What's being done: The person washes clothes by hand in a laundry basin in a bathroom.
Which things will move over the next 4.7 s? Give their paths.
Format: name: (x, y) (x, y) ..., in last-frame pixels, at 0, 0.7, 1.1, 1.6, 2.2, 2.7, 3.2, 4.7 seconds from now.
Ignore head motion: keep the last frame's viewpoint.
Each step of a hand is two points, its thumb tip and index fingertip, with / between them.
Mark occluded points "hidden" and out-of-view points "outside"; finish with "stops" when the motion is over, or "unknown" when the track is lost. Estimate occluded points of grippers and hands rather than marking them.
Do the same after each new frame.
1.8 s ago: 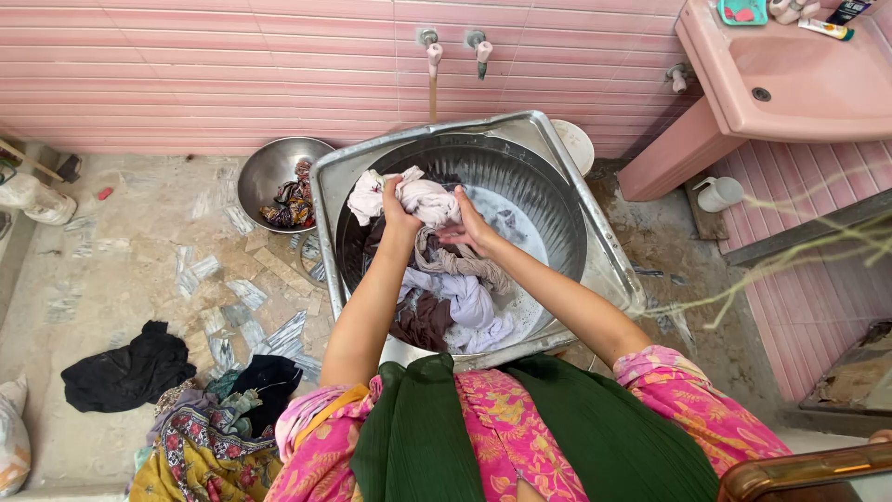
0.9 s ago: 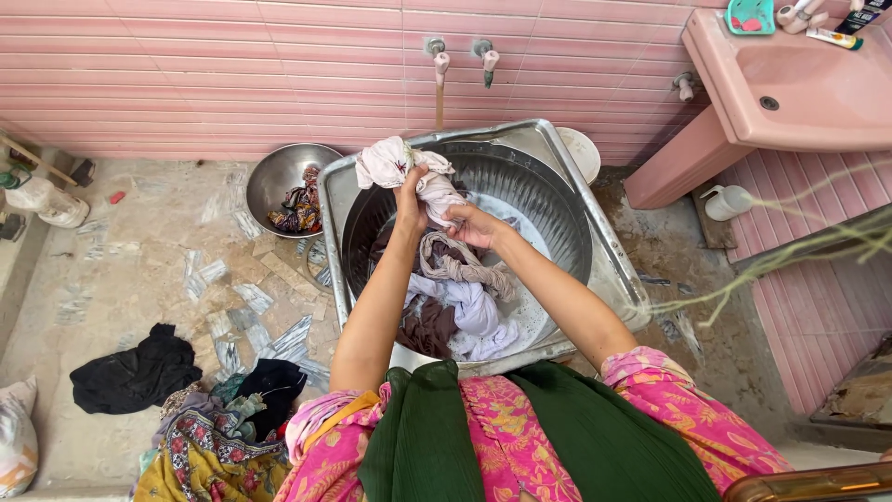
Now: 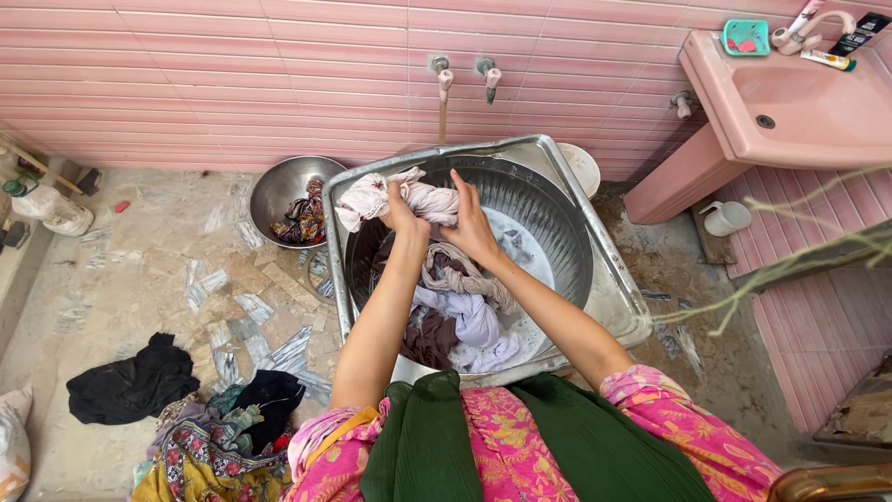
small pale pink garment: (397, 199) (397, 203) (418, 205) (441, 184) (441, 208) (429, 243) (441, 238) (395, 254)
left hand: (398, 180)/(385, 181) (389, 183)/(405, 176) (426, 190)/(418, 188) (460, 198)/(455, 185) (450, 227)/(460, 207) (439, 237)/(424, 226) (416, 229)/(410, 229) (372, 235)/(392, 233)
right hand: (442, 227)/(455, 169) (453, 215)/(458, 202) (445, 223)/(474, 177) (448, 247)/(452, 235) (445, 273)/(435, 261) (444, 282)/(458, 241) (462, 260)/(452, 233) (424, 249)/(414, 263)

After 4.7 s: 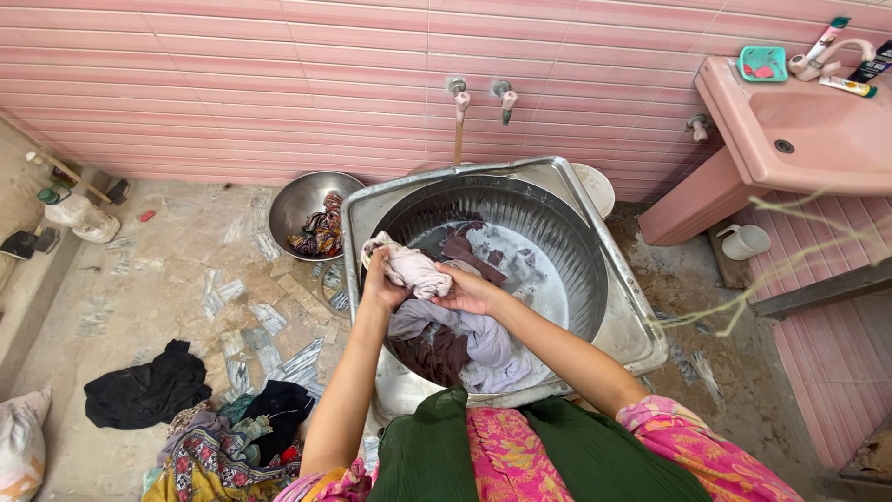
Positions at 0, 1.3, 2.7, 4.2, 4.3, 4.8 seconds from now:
small pale pink garment: (408, 268) (321, 229) stops
pale beige trousers: (461, 268) (461, 268) (469, 300) (480, 318) (478, 327) (490, 302)
left hand: (387, 249)/(407, 248) (455, 320)/(452, 312) (457, 370)/(459, 358) (483, 342)/(474, 313) (476, 329)/(462, 322) (461, 356)/(447, 319)
right hand: (438, 263)/(428, 277) (441, 302)/(436, 307) (493, 336)/(497, 312) (489, 325)/(488, 339) (488, 317)/(484, 330) (512, 288)/(495, 285)

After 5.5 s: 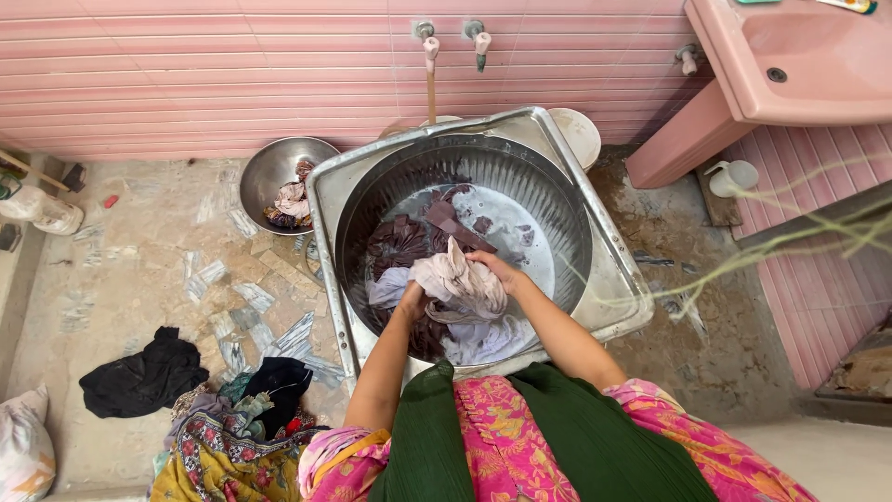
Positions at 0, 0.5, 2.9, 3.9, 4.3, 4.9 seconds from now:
pale beige trousers: (459, 283) (447, 281) (441, 62) (424, 145) (424, 151) (442, 171)
left hand: (434, 267)/(441, 266) (426, 256)/(432, 265) (373, 18)/(353, 33) (377, 129)/(355, 128) (361, 126)/(325, 104) (436, 220)/(412, 171)
right hand: (468, 252)/(457, 262) (448, 275)/(454, 253) outside (520, 39)/(513, 14) (517, 30)/(510, 14) (450, 140)/(463, 96)

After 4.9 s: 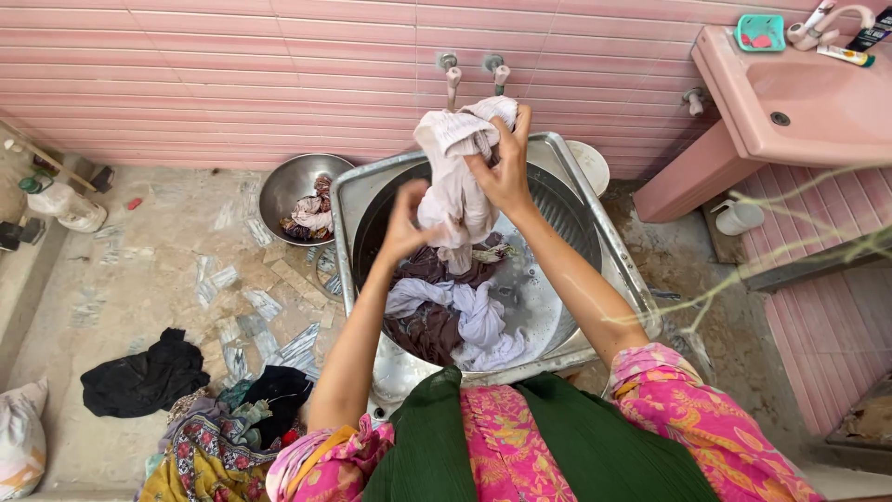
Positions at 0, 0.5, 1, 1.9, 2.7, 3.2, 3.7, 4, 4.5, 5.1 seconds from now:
pale beige trousers: (456, 181) (504, 180) (503, 169) (492, 216) (502, 218) (456, 202) (463, 242) (440, 262) (432, 248) (416, 253)
left hand: (447, 229)/(427, 183) (398, 242)/(407, 246) (400, 253)/(389, 261) (437, 229)/(412, 204) (511, 233)/(523, 154) (410, 196)/(376, 146) (416, 244)/(461, 267) (409, 251)/(448, 238) (399, 250)/(423, 223) (396, 246)/(409, 233)
right hand: (465, 153)/(478, 115) (567, 93)/(607, 72) (577, 92)/(612, 58) (544, 164)/(563, 140) (440, 258)/(473, 224) (495, 203)/(499, 182) (476, 257)/(460, 226) (448, 281)/(435, 259) (446, 273)/(437, 236) (451, 258)/(451, 236)

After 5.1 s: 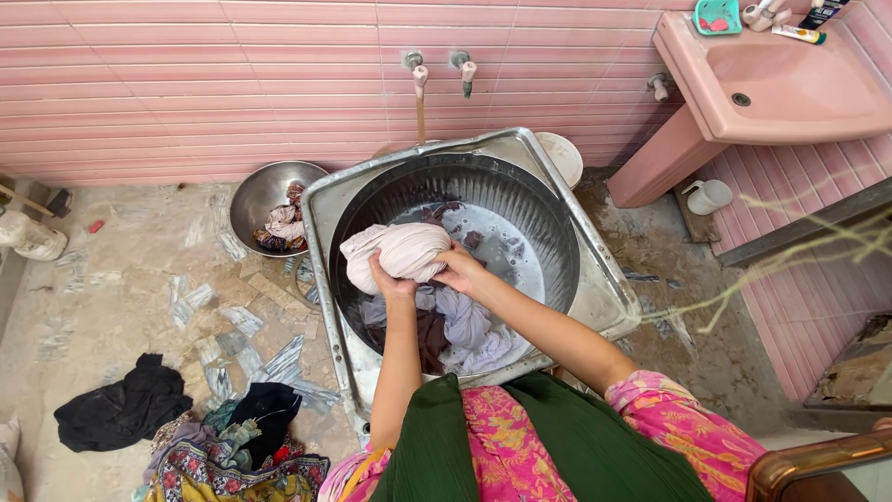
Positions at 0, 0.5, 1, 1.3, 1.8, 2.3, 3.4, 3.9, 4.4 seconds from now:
pale beige trousers: (397, 254) (384, 263) (385, 261) (390, 257) (393, 249) (373, 258) (393, 235) (395, 246) (424, 245)
left hand: (377, 249)/(390, 235) (372, 252)/(384, 241) (374, 247)/(382, 237) (381, 245)/(390, 236) (382, 239)/(394, 229) (358, 236)/(370, 231) (409, 230)/(404, 223) (391, 235)/(402, 227) (412, 229)/(432, 226)
right hand: (433, 257)/(431, 234) (422, 284)/(413, 221) (420, 285)/(409, 282) (426, 277)/(419, 284) (431, 272)/(420, 286) (407, 277)/(413, 242) (428, 282)/(423, 275) (445, 254)/(416, 296) (461, 194)/(411, 207)

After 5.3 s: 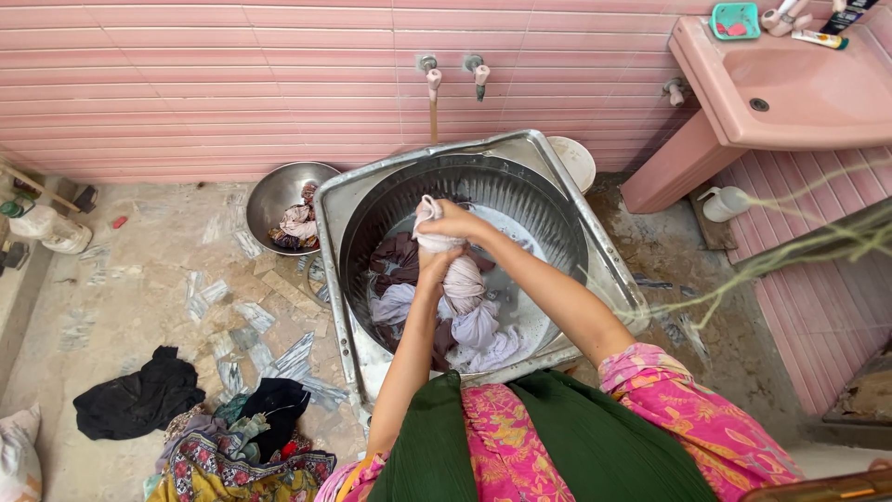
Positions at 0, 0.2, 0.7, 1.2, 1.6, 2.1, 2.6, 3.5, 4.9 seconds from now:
pale beige trousers: (449, 257) (449, 272) (450, 270) (455, 249) (445, 244) (452, 273) (455, 284) (445, 300) (470, 303)
left hand: (464, 250)/(453, 231) (457, 252)/(425, 243) (456, 253)/(464, 253) (446, 219)/(469, 216) (452, 216)/(467, 230) (466, 256)/(466, 248) (460, 266)/(455, 261) (436, 286)/(463, 268) (478, 278)/(478, 264)
right hand: (421, 229)/(417, 220) (413, 246)/(419, 225) (404, 231)/(412, 220) (461, 193)/(411, 198) (448, 189)/(432, 178) (413, 240)/(417, 230) (409, 246)/(417, 237) (442, 199)/(395, 244) (417, 248)/(394, 228)

